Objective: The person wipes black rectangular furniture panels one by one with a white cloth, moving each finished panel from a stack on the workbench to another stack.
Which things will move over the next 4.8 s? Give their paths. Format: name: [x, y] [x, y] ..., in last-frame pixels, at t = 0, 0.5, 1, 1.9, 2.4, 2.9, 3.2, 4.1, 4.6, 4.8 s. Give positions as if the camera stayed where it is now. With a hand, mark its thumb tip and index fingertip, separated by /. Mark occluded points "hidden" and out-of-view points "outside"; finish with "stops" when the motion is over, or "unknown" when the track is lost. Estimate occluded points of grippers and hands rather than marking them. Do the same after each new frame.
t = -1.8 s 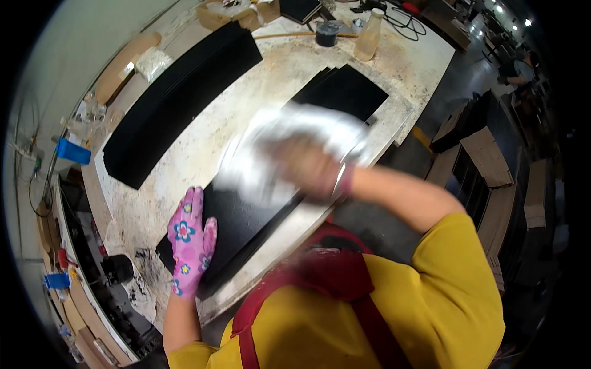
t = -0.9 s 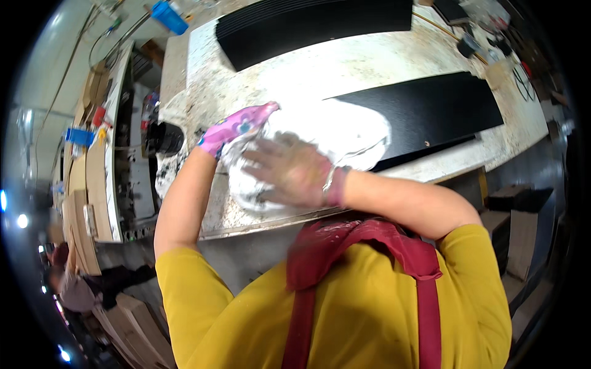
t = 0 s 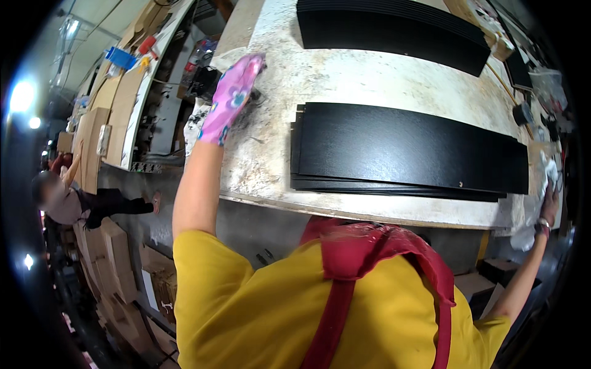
white cloth: [536, 198] [501, 146] [502, 156] [503, 155] [501, 154] [503, 155] [476, 155] [530, 208] [534, 184] [534, 174]
black grooved panel: [420, 148] [420, 148] [420, 148] [420, 148] [420, 148] [420, 148] [420, 148] [447, 156] [471, 118] [454, 161]
small grey sanding block: hidden hidden [296, 106] [296, 104] [299, 109] [238, 114] hidden hidden hidden hidden
left hand: [264, 64]/[264, 57] [250, 102]/[265, 86] [305, 116]/[296, 93] [299, 120]/[295, 109] [305, 124]/[301, 105] [246, 121]/[241, 112] [305, 104]/[305, 73] [290, 114]/[280, 98] [242, 101]/[258, 80] [256, 137]/[264, 132]
right hand: [549, 183]/[551, 179] [496, 156]/[502, 140] [497, 157]/[505, 143] [497, 155]/[504, 142] [497, 156]/[504, 143] [496, 155]/[504, 143] [473, 157]/[485, 137] [526, 179]/[524, 166] [539, 166]/[545, 152] [526, 191]/[531, 168]

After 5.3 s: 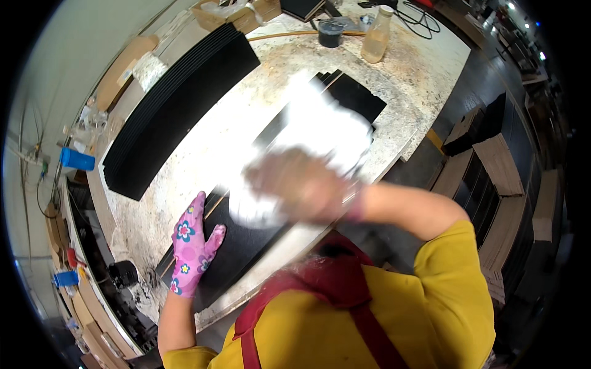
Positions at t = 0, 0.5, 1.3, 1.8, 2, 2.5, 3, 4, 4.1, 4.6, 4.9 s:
white cloth: [305, 143] [354, 86] [220, 240] [303, 149] [233, 239] [389, 135] [410, 121] [448, 137] [459, 111] [426, 88] [426, 90]
black grooved panel: [272, 189] [270, 179] [256, 203] [257, 206] [259, 188] [244, 197] [277, 174] [404, 69] stops
left hand: [222, 230]/[199, 196] [223, 226]/[205, 195] [173, 255]/[171, 242] [169, 246]/[174, 236] [167, 247]/[173, 238] [175, 229]/[168, 209] [246, 155]/[242, 145] [434, 99]/[423, 88] [437, 102]/[411, 79] [424, 56]/[420, 62] [424, 57]/[415, 56]
right hand: [288, 183]/[269, 167] [348, 86]/[356, 65] [215, 268]/[197, 255] [260, 187]/[256, 171] [241, 280]/[218, 254] [396, 115]/[393, 103] [419, 103]/[417, 97] [475, 117]/[465, 105] [475, 103]/[461, 89] [459, 111]/[454, 104] [439, 96]/[420, 83]

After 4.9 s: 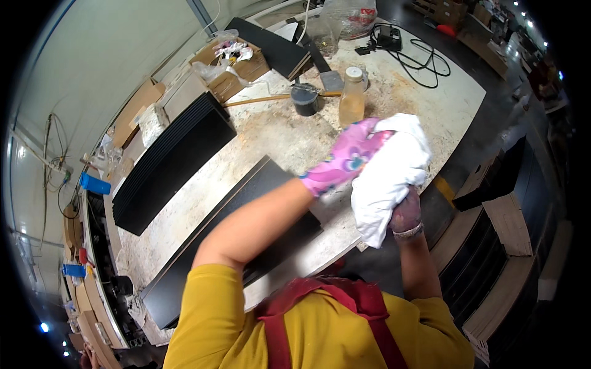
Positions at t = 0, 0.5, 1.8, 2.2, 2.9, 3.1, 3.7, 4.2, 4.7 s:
white cloth: [392, 173] [314, 87] [401, 160] [395, 165] [399, 174] [398, 181] [414, 202] [295, 191] [219, 240]
black grooved panel: [231, 221] [231, 221] [231, 221] [231, 221] [231, 221] [231, 221] [234, 239] [235, 250] [228, 256]
plastic bottle of amber liquid: [352, 98] hidden [355, 109] [346, 111] [356, 104] stops
left hand: [388, 135]/[381, 132] [334, 117]/[330, 89] [350, 107]/[381, 113] [344, 108]/[373, 113] [364, 117]/[349, 89] [356, 121]/[337, 86] [190, 246]/[186, 228] [194, 244]/[192, 233] [189, 248]/[189, 238]
right hand: [413, 176]/[391, 162] [333, 98]/[321, 71] [423, 158]/[411, 141] [416, 159]/[403, 147] [423, 170]/[409, 156] [423, 175]/[410, 161] [432, 220]/[434, 197] [300, 204]/[300, 188] [235, 264]/[220, 248]

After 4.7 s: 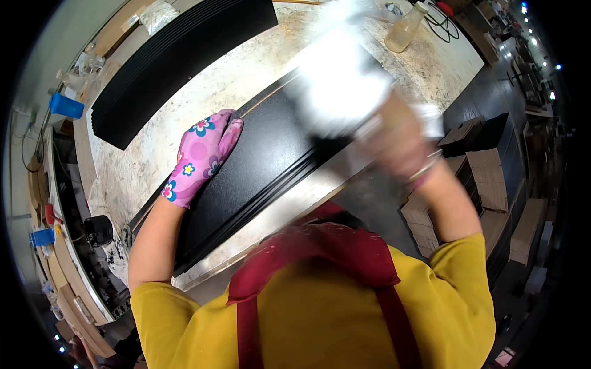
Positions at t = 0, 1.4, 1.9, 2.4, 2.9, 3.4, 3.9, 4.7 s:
white cloth: [344, 81] [339, 95] [363, 70] [417, 88] [404, 91] [443, 73] [176, 254] [176, 303]
black grooved panel: [268, 148] [282, 119] [281, 136] [282, 142] [273, 147] [208, 192] [186, 221] [161, 242]
left hand: [237, 123]/[230, 115] [236, 125]/[231, 115] [239, 125]/[232, 115] [243, 123]/[236, 112] [244, 124]/[237, 113] [204, 138]/[204, 113] [168, 191]/[170, 184] [159, 212]/[161, 191]
right hand: [351, 118]/[350, 88] [348, 105]/[345, 83] [366, 83]/[368, 63] [420, 88]/[423, 76] [417, 91]/[412, 74] [450, 70]/[456, 50] [194, 259]/[187, 260] [199, 309]/[172, 281]

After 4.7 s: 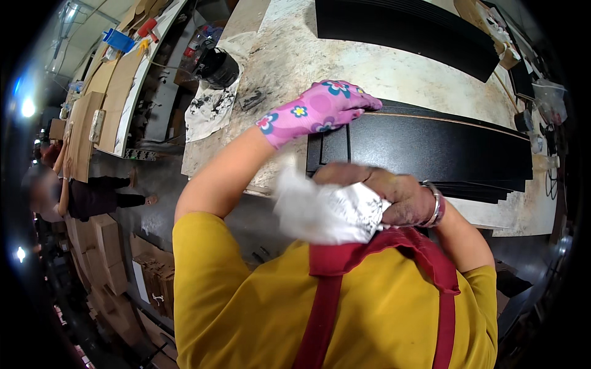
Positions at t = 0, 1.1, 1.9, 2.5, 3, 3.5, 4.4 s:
white cloth: [328, 208] [482, 146] [480, 147] [481, 158] [482, 165] [476, 166] [469, 165]
black grooved panel: [439, 149] [437, 152] [439, 149] [454, 153] [490, 149] [489, 150] [483, 149]
small grey sanding block: [251, 100] [265, 90] [349, 170] [447, 119] [525, 134] [546, 165] [543, 161]
left hand: [364, 116]/[380, 104] [270, 101]/[264, 84] [350, 185]/[336, 159] [406, 115]/[405, 97] [505, 127]/[502, 117] [534, 160]/[536, 162] [528, 147]/[532, 156]
right hand: [378, 233]/[342, 184] [481, 161]/[492, 137] [478, 156]/[490, 136] [477, 166]/[485, 149] [468, 168]/[472, 155] [466, 170]/[463, 158] [458, 170]/[458, 160]

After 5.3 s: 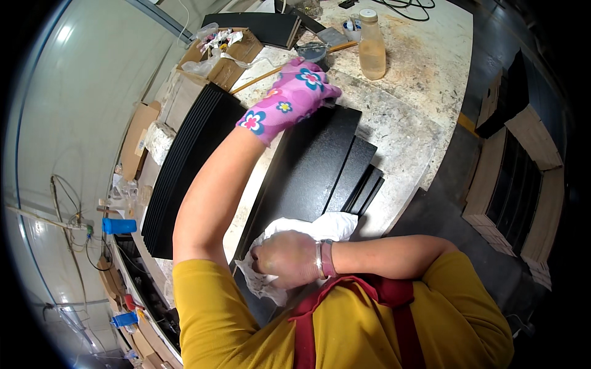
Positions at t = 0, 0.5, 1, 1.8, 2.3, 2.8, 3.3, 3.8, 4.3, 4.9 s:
white cloth: [291, 243] [283, 207] [285, 207] [284, 207] [284, 208] [281, 210] [278, 190] [277, 251] [391, 126] [421, 166]
black grooved panel: [291, 203] [293, 193] [294, 193] [293, 193] [291, 195] [292, 204] [293, 246] [285, 216] [283, 219] [285, 227]
small grey sanding block: [330, 100] [334, 92] [341, 108] [314, 97] [279, 94] [217, 146] [193, 301] hidden hidden hidden
left hand: [326, 101]/[341, 94] [329, 92]/[341, 84] [331, 101]/[346, 98] [310, 96]/[325, 90] [277, 93]/[283, 87] [215, 155]/[215, 139] [196, 304]/[188, 297] [243, 302]/[222, 284] [212, 312]/[204, 302] [189, 305]/[186, 287]
right hand: [275, 282]/[275, 269] [265, 234]/[265, 219] [264, 238]/[263, 220] [264, 236]/[262, 219] [265, 236]/[263, 220] [263, 230]/[264, 210] [281, 186]/[273, 174] [271, 267]/[254, 260] [374, 122]/[364, 109] [418, 171]/[406, 154]

